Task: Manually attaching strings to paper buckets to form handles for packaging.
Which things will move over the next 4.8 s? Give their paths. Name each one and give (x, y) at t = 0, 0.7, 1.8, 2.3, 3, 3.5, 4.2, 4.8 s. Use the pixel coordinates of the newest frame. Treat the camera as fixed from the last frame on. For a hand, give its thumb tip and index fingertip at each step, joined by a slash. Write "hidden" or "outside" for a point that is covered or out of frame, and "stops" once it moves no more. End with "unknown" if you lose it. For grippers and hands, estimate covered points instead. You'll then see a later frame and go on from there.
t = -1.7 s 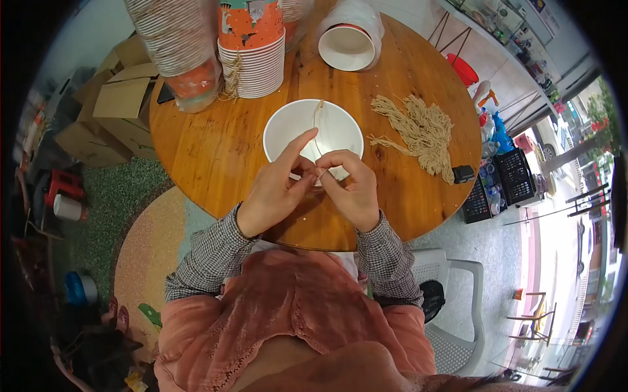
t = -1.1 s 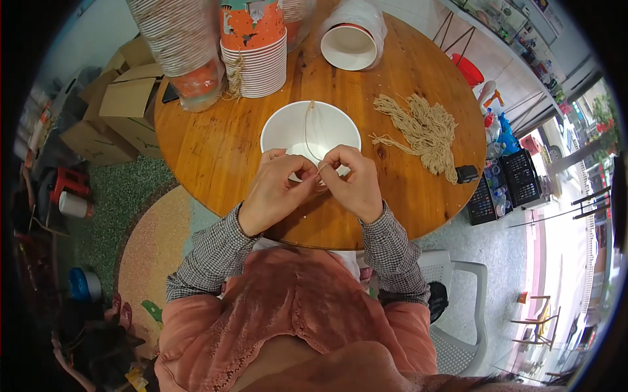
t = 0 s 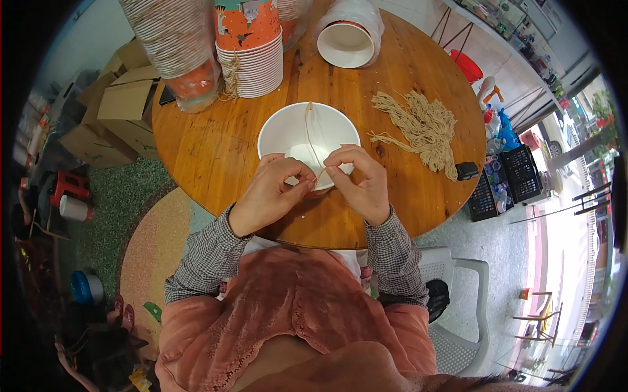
orange and teal paper bucket: (309, 145) (309, 146) (311, 148) (320, 149) (317, 149) (308, 146) (315, 152) (320, 162)
tan twine string: (313, 147) (317, 153) (321, 154) (327, 151) (328, 154) (318, 155) (324, 165) (338, 159)
left hand: (311, 186)/(309, 183) (307, 170)/(312, 170) (309, 167)/(316, 172) (314, 169)/(320, 169) (311, 170)/(313, 164) (303, 165)/(308, 172) (301, 178)/(301, 173) (319, 185)/(318, 181)
right hand: (330, 170)/(330, 166) (329, 188)/(325, 181) (339, 182)/(340, 175) (329, 168)/(320, 161) (322, 173)/(325, 170) (315, 174)/(316, 167) (326, 168)/(330, 162) (327, 173)/(330, 165)

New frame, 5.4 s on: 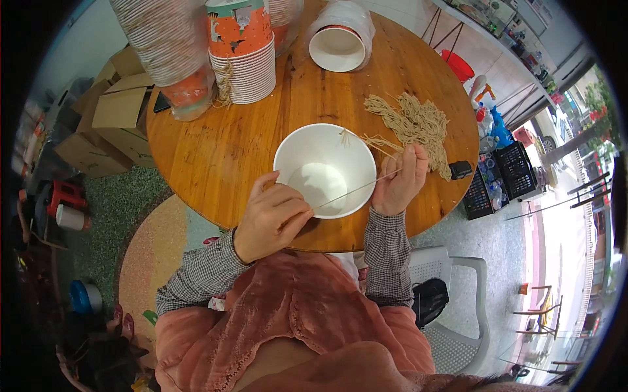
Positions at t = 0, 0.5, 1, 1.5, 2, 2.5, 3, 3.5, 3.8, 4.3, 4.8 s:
orange and teal paper bucket: (325, 171) (315, 159) (317, 152) (324, 144) (334, 14) (236, 4) (240, 22) stops
tan twine string: (371, 182) (366, 175) (345, 177) (294, 139) (257, 71) (226, 17) hidden hidden hidden hidden hidden
orange and teal paper bucket: (337, 49) (337, 49) (337, 49) (337, 49) (337, 49) (337, 49) (337, 49) (337, 49) (336, 50) (345, 48) (322, 93)
left hand: (308, 213)/(304, 212) (302, 204)/(300, 200) (303, 198)/(304, 191) (291, 163)/(290, 149) (272, 115)/(272, 103) (281, 126)/(281, 125) (282, 127)/(282, 127) (286, 123)/(286, 122) (290, 106)/(291, 102) (301, 69)/(297, 61) (273, 89)/(277, 87)
right hand: (412, 147)/(412, 145) (373, 175)/(370, 172) (356, 168)/(357, 142) (349, 186)/(349, 177) (364, 48)/(366, 48) outside (236, 3)/outside (362, 18)/(366, 20) (359, 58)/(368, 55) (366, 65)/(371, 55) (361, 92)/(358, 95)

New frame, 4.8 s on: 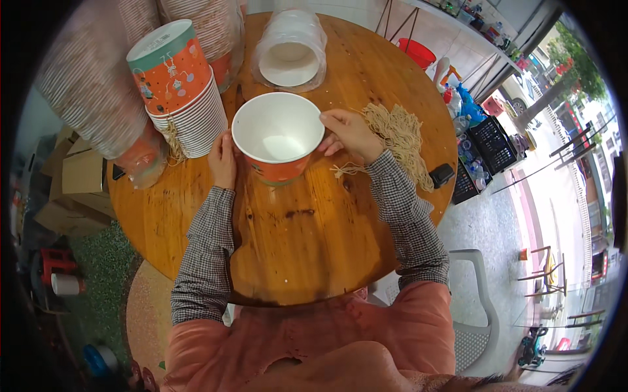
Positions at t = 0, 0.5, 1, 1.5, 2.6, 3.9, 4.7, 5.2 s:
orange and teal paper bucket: (279, 136) (276, 140) (276, 140) (276, 140) (276, 140) (296, 145) (300, 143) (274, 154)
tan twine string: hidden (349, 162) (340, 170) (346, 175) (342, 176) (352, 172) (355, 172) (348, 171)
left hand: (226, 134)/(230, 129) (229, 168)/(233, 162) (278, 182)/(293, 191) (294, 185)/(296, 200) (283, 187)/(281, 186) (296, 183)/(293, 173) (300, 184)/(294, 179) (294, 180)/(294, 166)
right hand: (322, 123)/(320, 124) (352, 156)/(353, 157) (315, 173)/(317, 175) (306, 189)/(308, 189) (301, 188)/(303, 188) (315, 172)/(316, 165) (315, 172)/(316, 167) (308, 177)/(309, 171)

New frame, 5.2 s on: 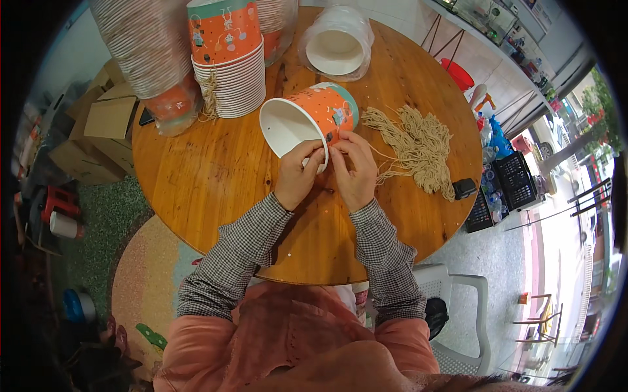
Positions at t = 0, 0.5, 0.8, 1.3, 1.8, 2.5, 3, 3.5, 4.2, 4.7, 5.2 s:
orange and teal paper bucket: (308, 122) (276, 145) (270, 119) (314, 121) (310, 125) (310, 125) (319, 132) (320, 131) stops
tan twine string: (377, 153) (376, 157) (353, 162) (331, 148) (323, 159) (345, 151) (340, 176) (334, 172) (334, 149) (329, 166) (335, 181)
left hand: (323, 151)/(325, 139) (323, 151)/(322, 146) (301, 138)/(301, 129) (311, 146)/(314, 141) (308, 139)/(305, 112) (327, 161)/(332, 129) (314, 148)/(321, 124) (318, 150)/(326, 127) (320, 149)/(318, 146) (325, 137)/(324, 142) (329, 144)/(333, 150)
right hand: (336, 151)/(339, 145) (333, 147)/(343, 137) (310, 159)/(318, 143) (326, 158)/(325, 154) (326, 167)/(326, 159) (348, 146)/(347, 140) (365, 148)/(362, 134) (335, 159)/(334, 145) (354, 145)/(355, 143) (361, 155)/(364, 149) (341, 145)/(342, 140)

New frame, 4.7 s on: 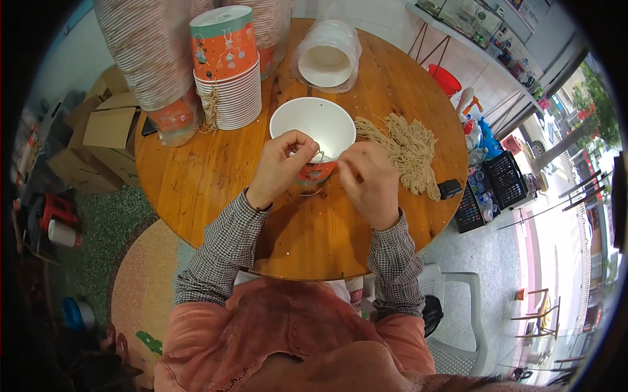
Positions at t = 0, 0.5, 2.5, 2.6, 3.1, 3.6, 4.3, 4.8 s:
tan twine string: (321, 171) (327, 184) (311, 185) (308, 185) (310, 187) (310, 187) (316, 186) (311, 189)
left hand: (317, 146)/(317, 151) (321, 152)/(324, 157) (310, 162)/(316, 165) (308, 160)/(316, 163) (308, 160)/(315, 161) (312, 165)/(314, 164) (309, 162)/(311, 160) (307, 159)/(309, 156)
right hand: (349, 161)/(351, 155) (331, 153)/(332, 148) (320, 167)/(318, 165) (317, 169)/(316, 166) (319, 169)/(324, 162) (330, 169)/(326, 177) (323, 172)/(323, 168) (317, 172)/(315, 174)

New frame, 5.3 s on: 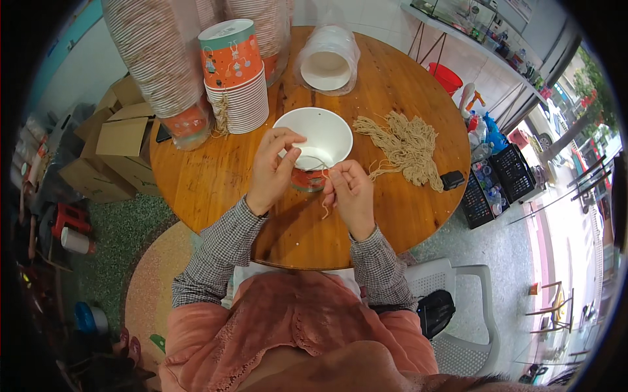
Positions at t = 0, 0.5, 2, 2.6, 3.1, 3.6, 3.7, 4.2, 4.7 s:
orange and teal paper bucket: (312, 147) (311, 146) (310, 144) (310, 144) (310, 144) (310, 144) (310, 144) (316, 175) (284, 175)
tan twine string: (327, 179) (330, 172) (322, 190) (332, 188) (323, 193) (326, 205) (331, 220) (362, 141) (322, 153)
left hand: (301, 150)/(304, 142) (323, 169)/(325, 164) (318, 212)/(318, 208) (315, 212)/(305, 214) (313, 212)/(311, 211) (324, 202)/(323, 195) (320, 190)/(319, 175) (276, 175)/(279, 173) (257, 159)/(257, 151)
right hand: (334, 171)/(332, 173) (338, 162)/(338, 158) (343, 205)/(340, 196) (319, 215)/(320, 212) (321, 218)/(325, 215) (345, 206)/(345, 209) (368, 189)/(368, 192) (480, 101)/(473, 99) (394, 152)/(388, 151)

